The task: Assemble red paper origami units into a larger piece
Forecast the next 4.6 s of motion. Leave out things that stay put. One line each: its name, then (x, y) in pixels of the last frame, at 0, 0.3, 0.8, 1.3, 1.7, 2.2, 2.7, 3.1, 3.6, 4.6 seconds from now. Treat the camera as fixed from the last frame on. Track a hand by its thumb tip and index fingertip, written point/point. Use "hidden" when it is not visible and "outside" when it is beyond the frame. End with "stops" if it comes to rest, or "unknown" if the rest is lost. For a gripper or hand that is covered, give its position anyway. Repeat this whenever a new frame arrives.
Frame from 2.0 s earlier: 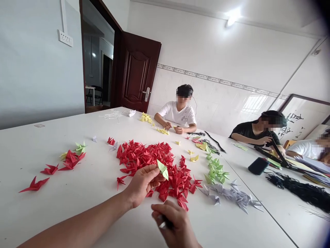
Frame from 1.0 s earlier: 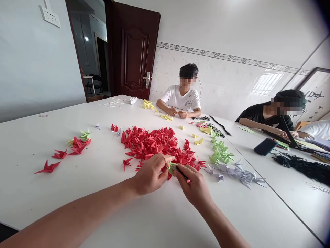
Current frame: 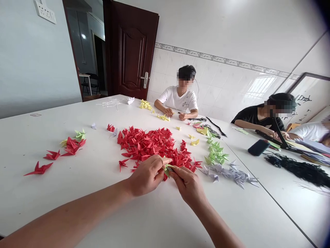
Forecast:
black thread snips: (174, 172) (181, 173) (198, 163) (211, 161) (209, 162) (208, 162) (189, 168) (178, 174) (177, 173) (177, 176)
green paper crane: (167, 170) (164, 171) (186, 157) (202, 159) stops
lavender paper crane: (115, 133) (115, 133) (115, 133) (115, 133) (115, 133) (115, 133) (154, 146) (165, 161) (168, 165) (167, 169)
left hand: (162, 169)/(172, 162) (161, 169)/(170, 159) (162, 171)/(171, 165) (145, 149)/(150, 148) (106, 138)/(109, 130) (114, 134)/(114, 132) (150, 147)/(155, 142) (160, 164)/(168, 154) (160, 166)/(170, 159) (165, 174)/(170, 161)
right hand: (172, 172)/(167, 171) (173, 172)/(171, 161) (192, 160)/(190, 158) (205, 159)/(208, 156) (204, 160)/(206, 158) (200, 159)/(201, 158) (181, 166)/(181, 159) (173, 176)/(169, 164) (174, 173)/(167, 165) (168, 174)/(168, 173)

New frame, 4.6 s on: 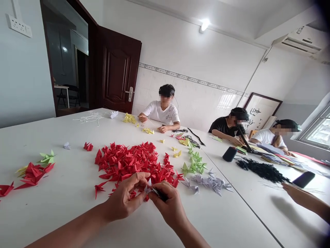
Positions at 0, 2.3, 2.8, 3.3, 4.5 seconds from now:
black thread snips: (159, 194) (207, 174) (205, 171) (185, 168) (159, 192)
lavender paper crane: (148, 187) (196, 175) hidden hidden hidden
lavender paper crane: (67, 146) hidden hidden (125, 156) (144, 184)
left hand: (147, 193)/(151, 179) (84, 144)/(76, 141) unknown
right hand: (150, 192)/(150, 191) (201, 171)/(204, 168) (200, 166)/(200, 164) (182, 166)/(180, 163) (154, 191)/(150, 185)

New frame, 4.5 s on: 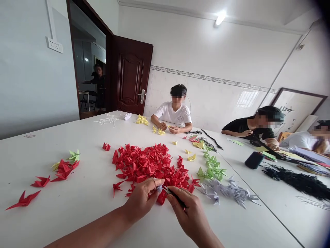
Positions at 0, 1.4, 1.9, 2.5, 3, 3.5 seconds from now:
black thread snips: (175, 197) (175, 199) (175, 197) (198, 180) (221, 179) (215, 177)
lavender paper crane: (159, 187) (161, 190) (162, 189) (190, 173) (212, 184) hidden
left hand: (161, 191)/(167, 181) (162, 194)/(167, 186) (161, 195)/(162, 170) (161, 193)/(167, 181) (155, 185)/(162, 185) (104, 154)/(107, 146)
right hand: (170, 196)/(166, 189) (169, 196)/(164, 198) (165, 200)/(165, 188) (193, 179)/(192, 178) (214, 175)/(216, 175) (210, 177)/(213, 177)

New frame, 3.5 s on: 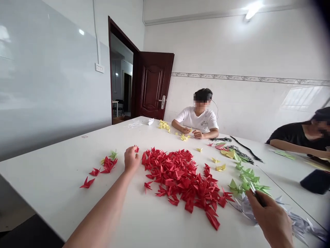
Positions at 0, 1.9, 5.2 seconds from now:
black thread snips: (257, 195) (236, 190) (232, 195)
red paper crane: (136, 149) hidden (137, 157)
right hand: (249, 194)/(254, 195) (235, 192)/(231, 190) (228, 191)/(224, 188)

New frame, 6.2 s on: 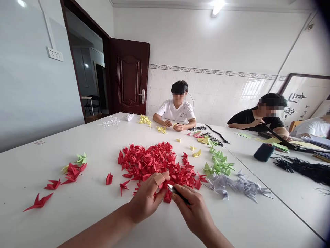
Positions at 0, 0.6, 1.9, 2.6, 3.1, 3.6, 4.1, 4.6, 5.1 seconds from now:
black thread snips: (178, 194) (178, 192) (190, 187) (180, 198) (178, 199) (177, 197) (183, 190) (194, 183) (197, 180)
red paper crane: (109, 179) (109, 179) (111, 176) (163, 190) (164, 190) (165, 192) (156, 176) hidden hidden
left hand: (163, 188)/(169, 174) (162, 188)/(168, 174) (112, 182)/(115, 173) (162, 194)/(169, 177) (160, 193)/(170, 176) (162, 194)/(173, 179) (156, 180)/(161, 163) (150, 173)/(155, 164) (146, 168)/(149, 161)
right hand: (174, 194)/(170, 192) (174, 192)/(169, 191) (181, 185)/(183, 180) (174, 195)/(169, 191) (173, 197)/(167, 193) (173, 197)/(168, 197) (179, 189)/(174, 184) (187, 179)/(187, 177) (189, 177)/(190, 175)

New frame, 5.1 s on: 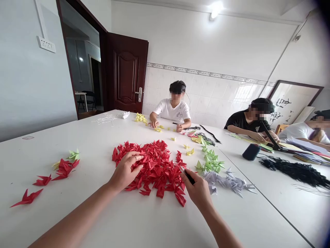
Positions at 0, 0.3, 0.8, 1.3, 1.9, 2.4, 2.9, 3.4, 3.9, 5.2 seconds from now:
black thread snips: (188, 176) (194, 177) (193, 177) (193, 176) (193, 175) (186, 176) (174, 185) (174, 186) (171, 191) (170, 191)
red paper crane: hidden hidden hidden hidden (123, 152) (152, 177) (156, 182) (152, 179) (157, 184) (156, 184)
left hand: (140, 165)/(143, 158) (127, 156)/(131, 152) (88, 164)/(89, 158) (90, 160)/(91, 150) (120, 153)/(126, 150) (150, 178)/(159, 176) (152, 180)/(158, 180) (153, 181)/(158, 174) (152, 185)/(161, 177) (153, 185)/(162, 175)
right hand: (181, 174)/(182, 172) (184, 174)/(187, 172) (185, 175)/(188, 173) (185, 173)/(188, 171) (186, 172)/(186, 172) (180, 174)/(180, 172) (168, 185)/(166, 179) (168, 186)/(166, 181) (166, 190)/(162, 188) (166, 190)/(165, 197)

